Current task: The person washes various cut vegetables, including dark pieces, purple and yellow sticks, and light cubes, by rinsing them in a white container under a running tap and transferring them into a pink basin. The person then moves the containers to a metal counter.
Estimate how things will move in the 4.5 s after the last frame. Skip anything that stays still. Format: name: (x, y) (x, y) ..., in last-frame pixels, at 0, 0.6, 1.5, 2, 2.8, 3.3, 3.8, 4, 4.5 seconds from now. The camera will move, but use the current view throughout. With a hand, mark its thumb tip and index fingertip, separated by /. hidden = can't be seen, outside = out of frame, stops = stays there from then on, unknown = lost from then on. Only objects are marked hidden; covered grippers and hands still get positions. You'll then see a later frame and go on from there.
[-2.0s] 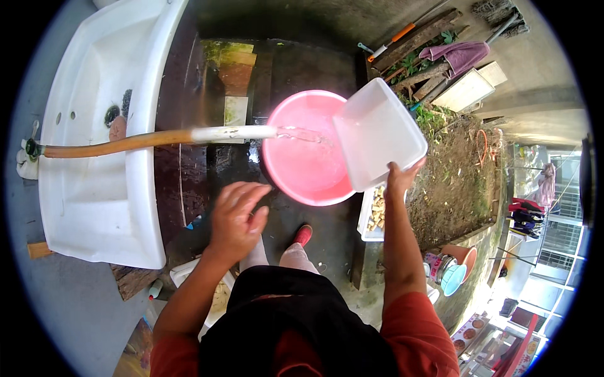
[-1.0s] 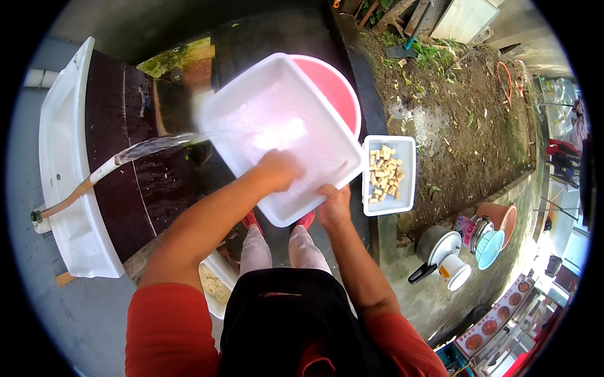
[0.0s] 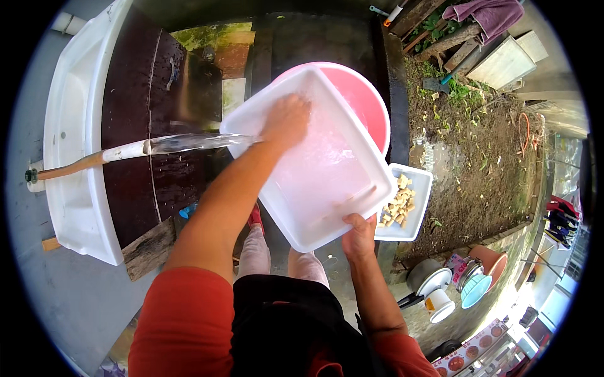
translucent white plastic tub: (309, 157) (316, 150) (313, 150) (299, 167) (291, 154) (332, 118) (352, 112) (346, 124) (298, 114)
left hand: (301, 119)/(306, 110) (275, 143)/(271, 141) (280, 171)/(276, 170) (298, 156)/(300, 122) (309, 173)/(313, 156) (161, 201)/(158, 203) (43, 150)/(31, 148) (40, 146)/(32, 145) (37, 155)/(33, 144)
right hand: (347, 217)/(360, 187) (348, 212)/(364, 182) (343, 211)/(354, 185) (335, 224)/(345, 198) (324, 216)/(329, 192) (349, 162)/(368, 148) (371, 149)/(396, 107) (364, 152)/(401, 127) (319, 168)/(316, 161)

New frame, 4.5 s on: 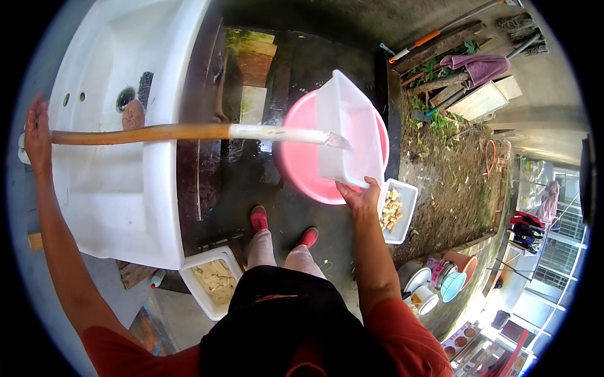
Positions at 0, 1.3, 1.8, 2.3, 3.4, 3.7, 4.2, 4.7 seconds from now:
translucent white plastic tub: (349, 132) (370, 149) (348, 156) (326, 153) (324, 137) (326, 145) (339, 157) (347, 168)
right hand: (367, 175)/(355, 171) (307, 170)/(294, 152) (291, 179)/(276, 166) (268, 199)/(261, 183) (326, 186)/(321, 179) (346, 186)/(347, 178) (360, 200)/(371, 179) (363, 190)/(374, 186)

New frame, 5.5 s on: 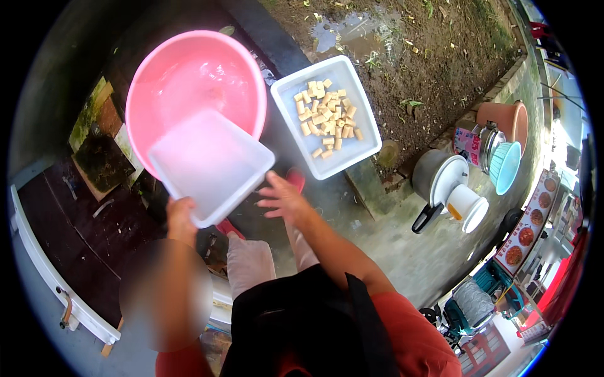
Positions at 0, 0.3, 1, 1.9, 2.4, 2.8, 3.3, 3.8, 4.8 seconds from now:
translucent white plastic tub: (210, 167) (164, 158) (186, 110) (316, 95) stops
white rectangular plastic tub: (326, 117) (324, 117) (404, 140) (384, 133) (360, 102) (355, 81) (386, 125) (389, 179) (379, 178)
pale yellow cut food pieces: (327, 117) (325, 118) (404, 144) (375, 133) (341, 99) (310, 96) stops
left hand: (192, 203)/(185, 185) (156, 199)/(145, 183) (177, 156)/(168, 143) (333, 153)/(314, 144) (337, 144)/(338, 140) (352, 137)/(354, 135) (345, 155)/(332, 147) (317, 192)/(310, 169) (267, 284)/(272, 276)
right hand: (275, 180)/(282, 174) (341, 164)/(348, 165) (416, 196)/(417, 187) (417, 174)/(433, 156) (331, 120)/(338, 79) (292, 121)/(283, 91) (415, 159)/(444, 131) (377, 225)/(377, 220) (336, 320)/(339, 310)

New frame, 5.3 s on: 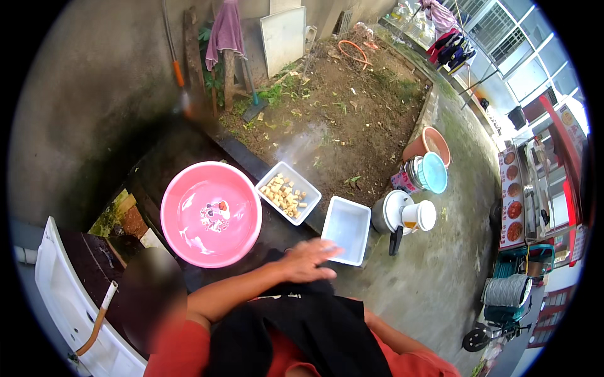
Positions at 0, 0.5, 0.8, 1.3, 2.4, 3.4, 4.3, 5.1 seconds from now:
black smartphone: hidden hidden hidden hidden hidden (412, 291) (335, 273) (339, 282)
left hand: (328, 273)/(331, 261) (311, 294)/(303, 292) (307, 301)/(304, 302) (317, 308)/(319, 309) (324, 328)/(327, 325) (359, 299)/(359, 294) (315, 274)/(332, 261) (313, 287)/(350, 269)
right hand: (340, 312)/(338, 310) (336, 308)/(333, 307) (332, 301)/(329, 300) (334, 311)/(330, 309) (356, 350)/(352, 341) (429, 294)/(401, 287) (344, 292)/(351, 262) (360, 294)/(358, 259)

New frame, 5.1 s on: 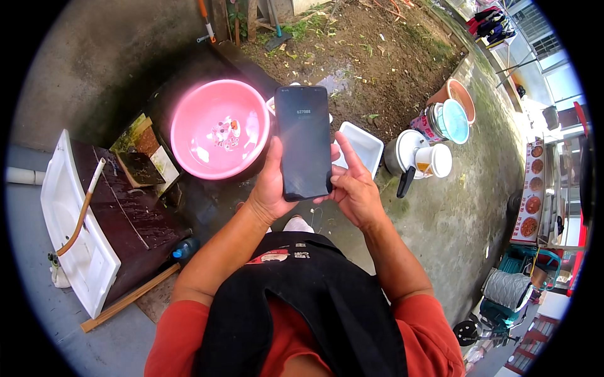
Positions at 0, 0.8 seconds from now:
black smartphone: (304, 142) (103, 333)
right hand: (334, 176)/(338, 137) (397, 150)/(389, 149)

